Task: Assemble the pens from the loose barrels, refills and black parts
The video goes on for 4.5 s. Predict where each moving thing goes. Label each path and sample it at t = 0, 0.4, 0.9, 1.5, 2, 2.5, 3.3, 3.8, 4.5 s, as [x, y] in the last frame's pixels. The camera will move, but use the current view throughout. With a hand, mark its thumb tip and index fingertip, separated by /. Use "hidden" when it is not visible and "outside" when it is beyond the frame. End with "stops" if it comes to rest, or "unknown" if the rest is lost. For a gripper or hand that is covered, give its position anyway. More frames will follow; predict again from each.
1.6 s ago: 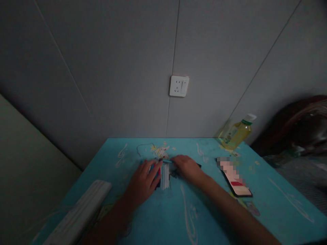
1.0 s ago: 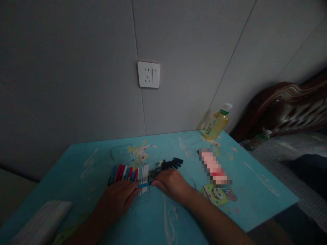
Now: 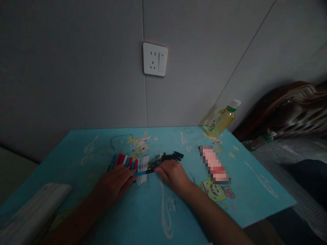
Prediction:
left hand: [134, 178]/[134, 176] [134, 181]/[129, 186] [135, 181]/[128, 188] [134, 178]/[128, 186] [134, 179]/[129, 186] [135, 179]/[129, 189] [134, 178]/[129, 188] [133, 176]/[130, 183] [135, 177]/[131, 184]
right hand: [156, 171]/[159, 174] [156, 175]/[156, 175] [156, 173]/[155, 172] [157, 169]/[153, 166] [157, 171]/[154, 167] [160, 168]/[155, 167] [165, 160]/[163, 159] [163, 149]/[161, 148] [162, 152]/[156, 152]

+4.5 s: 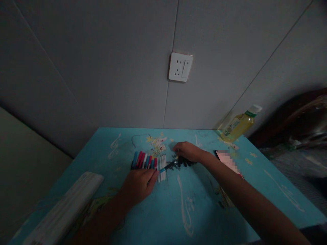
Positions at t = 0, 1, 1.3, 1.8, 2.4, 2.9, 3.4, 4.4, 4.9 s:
blue pen barrel: [161, 171] [164, 182] [165, 183] [165, 184] [165, 183] [165, 183] [160, 175] [155, 158] [156, 163]
black pen grip section: [170, 166] [174, 181] [174, 181] [175, 184] [176, 182] [175, 181] [187, 170] [204, 153] [200, 155]
white pen refill: hidden hidden hidden hidden hidden hidden [174, 172] [164, 153] [166, 157]
left hand: [157, 174]/[152, 181] [162, 186]/[155, 186] [162, 186]/[154, 187] [161, 187]/[155, 188] [161, 184]/[155, 187] [162, 185]/[156, 187] [155, 179]/[170, 172] [145, 170]/[159, 158] [148, 172]/[163, 160]
right hand: [178, 153]/[173, 153] [179, 181]/[180, 191] [176, 184]/[176, 189] [173, 188]/[173, 184] [172, 190]/[170, 179] [174, 185]/[171, 182] [183, 173]/[178, 172] [200, 152]/[200, 150] [196, 155]/[194, 153]

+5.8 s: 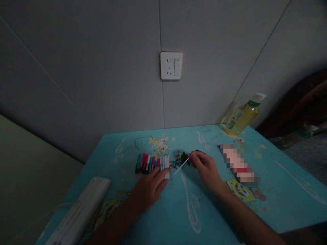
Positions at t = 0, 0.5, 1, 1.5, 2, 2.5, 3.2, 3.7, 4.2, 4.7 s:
white pen refill: [181, 166] [190, 159] [169, 169] hidden hidden hidden hidden hidden hidden hidden
left hand: [165, 180]/[171, 171] [160, 174]/[161, 174] [160, 175]/[160, 177] [165, 181]/[164, 177] [163, 183]/[164, 176] [164, 182]/[164, 171] [163, 182]/[162, 175] [160, 179]/[162, 173] [166, 189]/[171, 169] [171, 194]/[176, 176]
right hand: [192, 155]/[189, 159] [195, 155]/[192, 158] [176, 163]/[178, 165] [189, 165]/[186, 165] [188, 166]/[185, 166] [187, 167]/[184, 167] [187, 167]/[184, 166] [186, 167]/[185, 167] [170, 198]/[165, 188] [171, 197]/[165, 192]

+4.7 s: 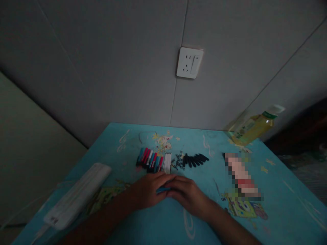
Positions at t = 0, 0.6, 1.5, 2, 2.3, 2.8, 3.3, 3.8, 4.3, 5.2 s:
blue pen barrel: [162, 190] [167, 177] [156, 177] [149, 166] [144, 159] hidden hidden hidden hidden [135, 155]
left hand: [168, 193]/[175, 176] [163, 172]/[168, 162] [160, 169]/[163, 162] [160, 169]/[164, 160] [151, 158]/[152, 149] [136, 153]/[140, 152] [137, 162]/[138, 162] [138, 157]/[139, 158] [148, 160]/[151, 155] [163, 189]/[167, 186]
right hand: [169, 196]/[163, 190] [172, 182]/[169, 181] [175, 144]/[173, 144] [169, 138]/[166, 134] [173, 137]/[170, 132] [202, 160]/[199, 154] [202, 160]/[198, 155] [202, 160]/[198, 156] stops

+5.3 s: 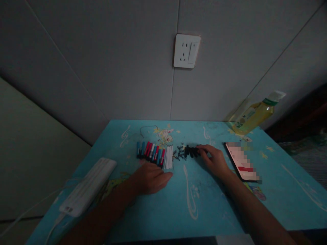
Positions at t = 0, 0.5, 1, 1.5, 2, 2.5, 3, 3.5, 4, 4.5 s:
left hand: [166, 179]/[170, 176] [167, 182]/[171, 179] [166, 181]/[170, 178] [166, 180]/[170, 177] [166, 180]/[170, 177] [166, 180]/[170, 177] [166, 180]/[170, 177] [166, 178]/[170, 176] [163, 166]/[162, 160] [159, 162]/[159, 163]

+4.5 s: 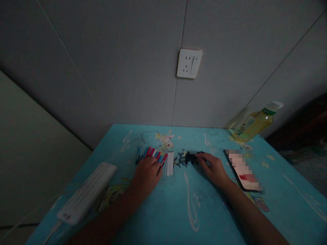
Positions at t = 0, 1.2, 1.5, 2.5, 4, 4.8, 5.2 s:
red pen with black cap: [163, 161] [162, 159] [172, 165] [165, 159] [163, 163] [172, 166] [166, 162]
left hand: [160, 168]/[160, 169] [158, 166]/[157, 168] [163, 166]/[163, 167] [163, 163]/[167, 157] [162, 164]/[167, 159] [168, 170]/[172, 165] [165, 167]/[168, 162]
right hand: [200, 160]/[196, 156] [200, 160]/[195, 157] [196, 166]/[193, 157] [171, 157]/[169, 155] [179, 176]/[173, 172] [183, 168]/[178, 165] [182, 168]/[175, 162]

